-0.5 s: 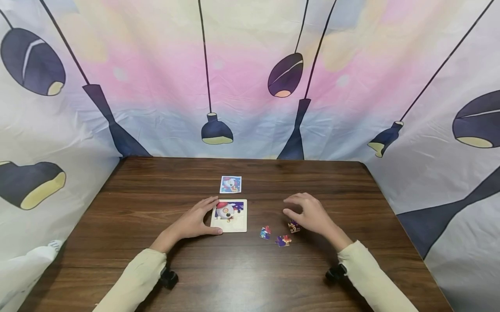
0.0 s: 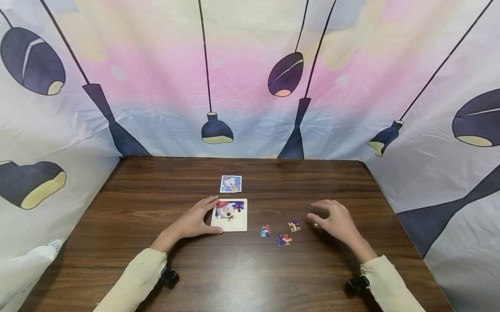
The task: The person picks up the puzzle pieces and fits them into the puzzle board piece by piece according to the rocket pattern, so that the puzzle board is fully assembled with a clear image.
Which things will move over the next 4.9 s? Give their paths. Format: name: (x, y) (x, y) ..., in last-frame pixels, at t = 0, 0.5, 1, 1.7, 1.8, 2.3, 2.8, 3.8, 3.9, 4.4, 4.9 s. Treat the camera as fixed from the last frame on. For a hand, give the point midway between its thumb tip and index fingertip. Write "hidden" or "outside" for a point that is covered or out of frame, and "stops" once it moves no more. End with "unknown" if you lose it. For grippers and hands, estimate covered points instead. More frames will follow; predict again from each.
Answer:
red and purple puzzle piece with white tab: (317, 223) (319, 220) (320, 219) (318, 220) (318, 220) (317, 219) (300, 208) (250, 210) (249, 210) (241, 210) (240, 210)
right hand: (304, 211) (312, 220) (315, 219) (314, 223) (314, 222) (314, 222) (296, 210) (245, 213) (244, 213) (235, 213) (234, 213)

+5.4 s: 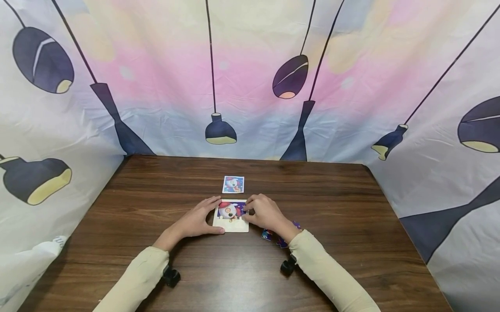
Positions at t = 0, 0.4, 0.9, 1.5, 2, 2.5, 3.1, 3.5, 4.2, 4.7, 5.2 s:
light blue and red puzzle piece: (267, 234) (267, 234) (267, 234) (267, 233) (268, 230) (266, 225) (248, 210) (234, 211) (222, 215) (221, 216) (220, 220)
right hand: (236, 215) (235, 216) (249, 213) (264, 234) (263, 233) (261, 228) (244, 213) (228, 213) (217, 218) (216, 217) (214, 222)

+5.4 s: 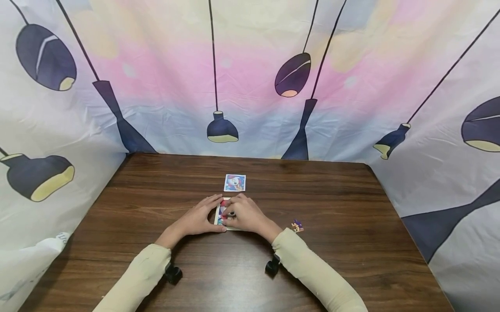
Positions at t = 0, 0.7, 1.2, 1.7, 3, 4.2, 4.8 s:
purple and orange puzzle piece: (286, 241) (286, 241) (286, 241) (286, 239) (280, 226) (238, 217) (232, 221)
right hand: (215, 220) (253, 215) (276, 223) (283, 237) (277, 227) (235, 219) (228, 223)

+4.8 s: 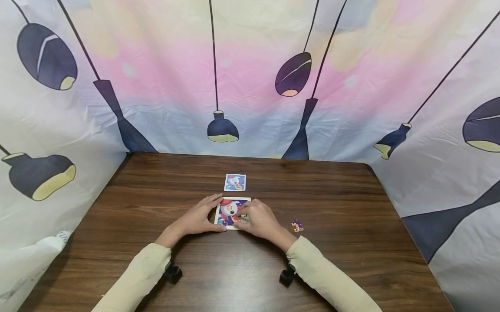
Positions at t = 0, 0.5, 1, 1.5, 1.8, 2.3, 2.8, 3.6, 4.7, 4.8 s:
yellow and purple puzzle piece: (297, 226) (297, 226) (297, 226) (297, 226) (297, 226) (296, 225) (297, 226) (296, 226) (256, 217) (254, 218)
right hand: (228, 222) (228, 222) (230, 222) (257, 215) (277, 215) (293, 222) (293, 226) (292, 227) (252, 219) (249, 219)

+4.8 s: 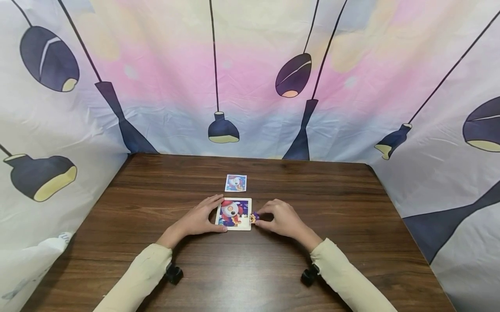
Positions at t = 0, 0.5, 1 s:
yellow and purple puzzle piece: (255, 218) (245, 220) hidden
right hand: (250, 220) (240, 222) unknown

